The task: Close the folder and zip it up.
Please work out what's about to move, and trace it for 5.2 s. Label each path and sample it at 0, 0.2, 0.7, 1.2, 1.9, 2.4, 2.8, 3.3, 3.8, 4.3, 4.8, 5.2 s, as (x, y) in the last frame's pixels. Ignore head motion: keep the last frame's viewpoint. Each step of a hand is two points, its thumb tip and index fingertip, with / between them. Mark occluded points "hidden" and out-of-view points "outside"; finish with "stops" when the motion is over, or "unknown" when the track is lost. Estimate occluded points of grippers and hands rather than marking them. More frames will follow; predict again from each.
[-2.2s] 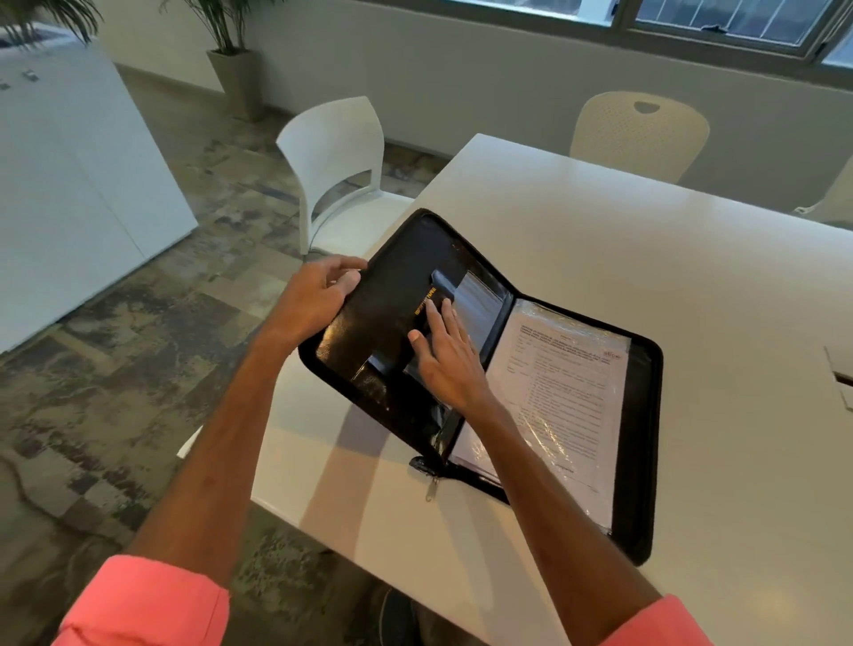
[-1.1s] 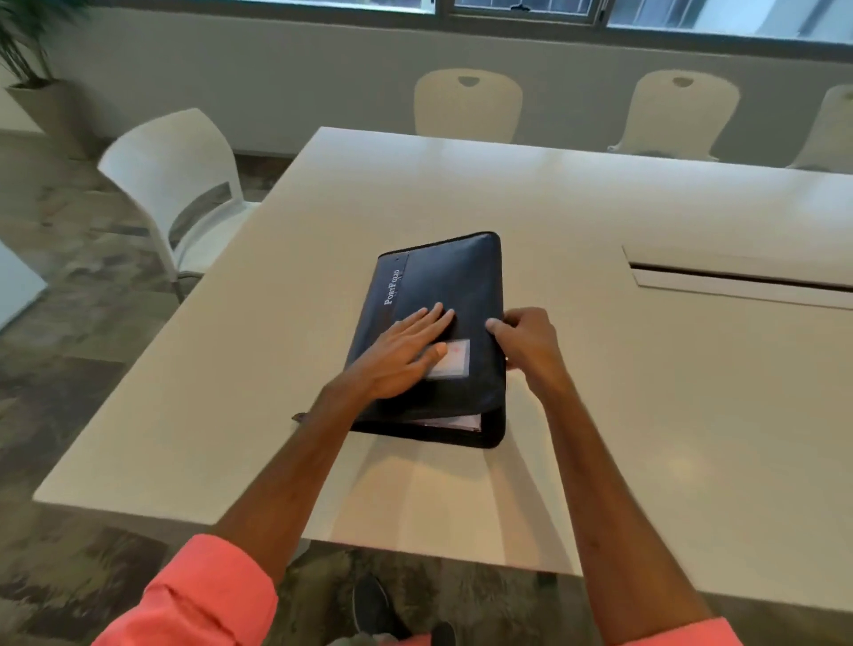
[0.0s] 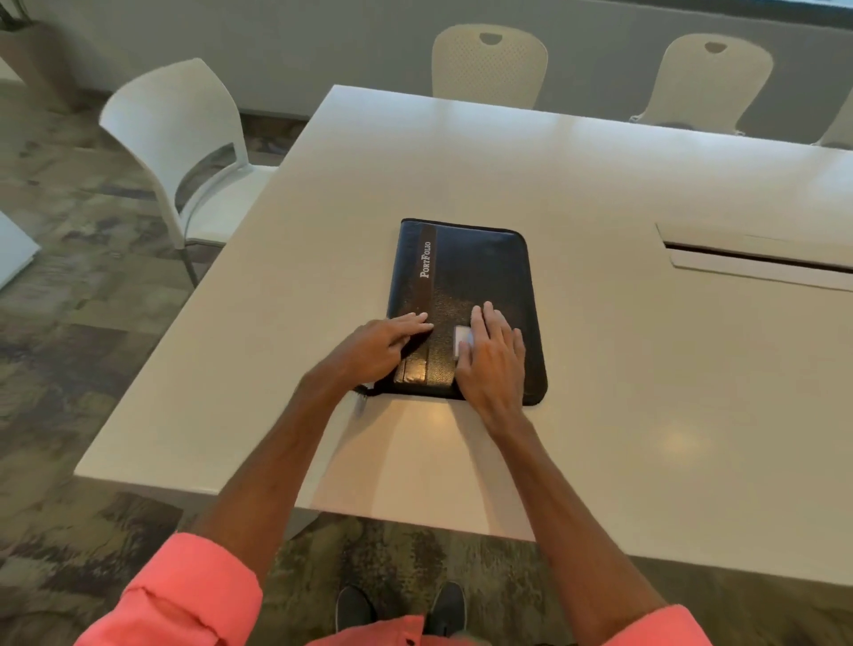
left hand: (406, 336)/(432, 320) (382, 345)/(408, 337) (352, 396)/(371, 385) (358, 390)/(362, 383) (360, 391)/(356, 387) (407, 396)/(398, 340) (403, 393)/(393, 342) (525, 418)/(522, 351) (526, 399)/(534, 354) (514, 397)/(528, 359) (511, 392)/(525, 353) (515, 411)/(529, 372)
right hand: (468, 339)/(479, 307) (411, 362)/(412, 336) (352, 404)/(377, 411) (378, 395)/(386, 407) (470, 402)/(479, 414) (443, 401)/(448, 411) (517, 406)/(525, 417) (537, 406)/(545, 412) (550, 399)/(562, 411) (549, 372)/(560, 375) (555, 360)/(568, 366) (556, 315)/(566, 321)

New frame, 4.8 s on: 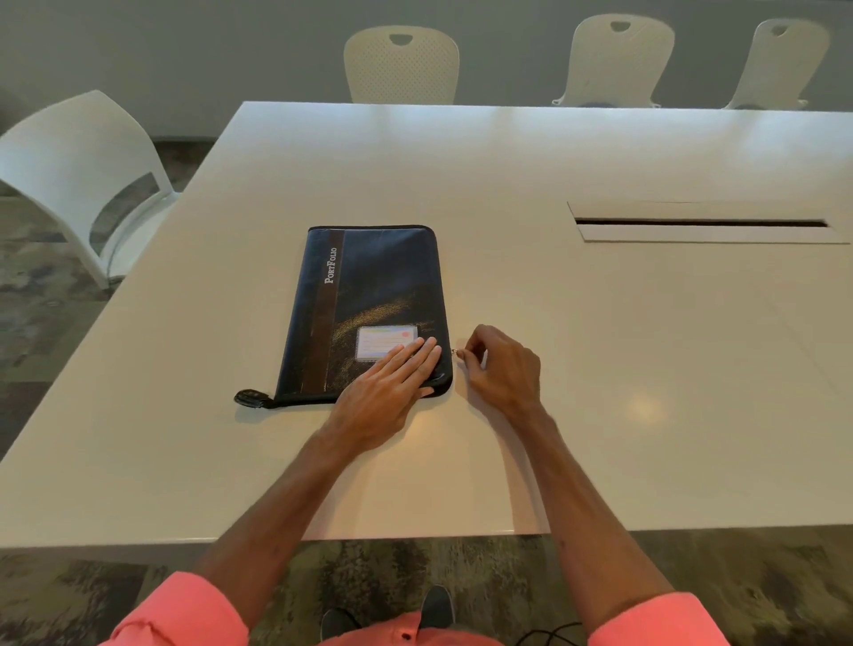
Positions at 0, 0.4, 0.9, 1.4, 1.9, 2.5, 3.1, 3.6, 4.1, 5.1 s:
black zippered portfolio folder: (368, 310) (382, 319) (373, 316) (372, 321) (372, 324) (374, 330) (375, 349) stops
left hand: (421, 389)/(431, 348) (423, 408)/(434, 366) (418, 330)/(419, 297) (426, 258)/(418, 232) (420, 243)/(411, 232) (417, 239)/(413, 231) (425, 253)/(423, 241) (351, 251)/(314, 244) stops
right hand: (463, 351)/(474, 355) (462, 306)/(471, 311) (449, 306)/(458, 307) (448, 304)/(454, 308) (451, 294)/(456, 295) (457, 285)/(463, 287) (447, 245)/(449, 247) (439, 245)/(440, 245) (388, 231)/(393, 232) (328, 227)/(331, 229)

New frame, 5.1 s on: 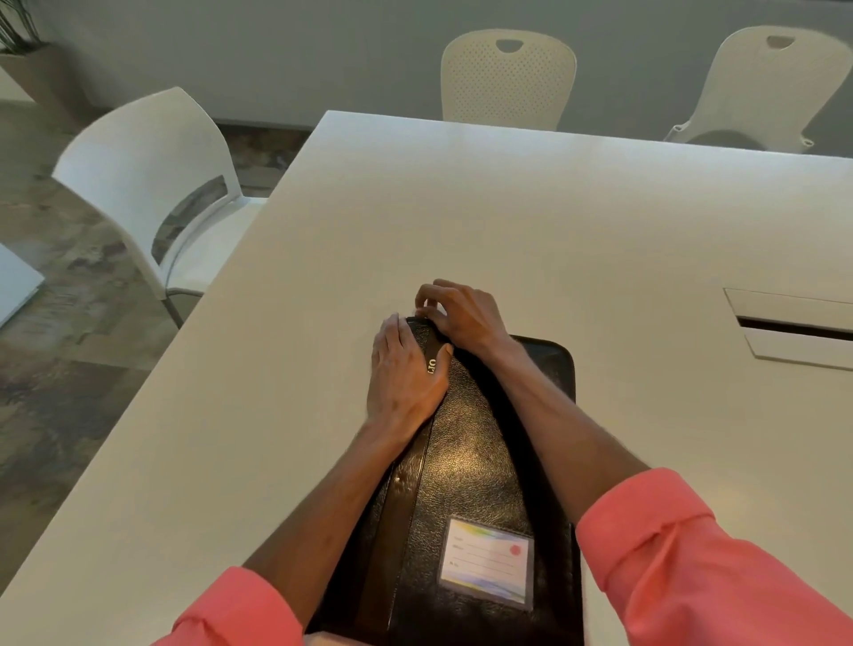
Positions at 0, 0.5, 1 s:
left hand: (446, 346)/(398, 317) (440, 368)/(410, 325) (416, 444)/(387, 390)
right hand: (419, 304)/(421, 304) (467, 389)/(489, 351) (464, 463)/(509, 409)

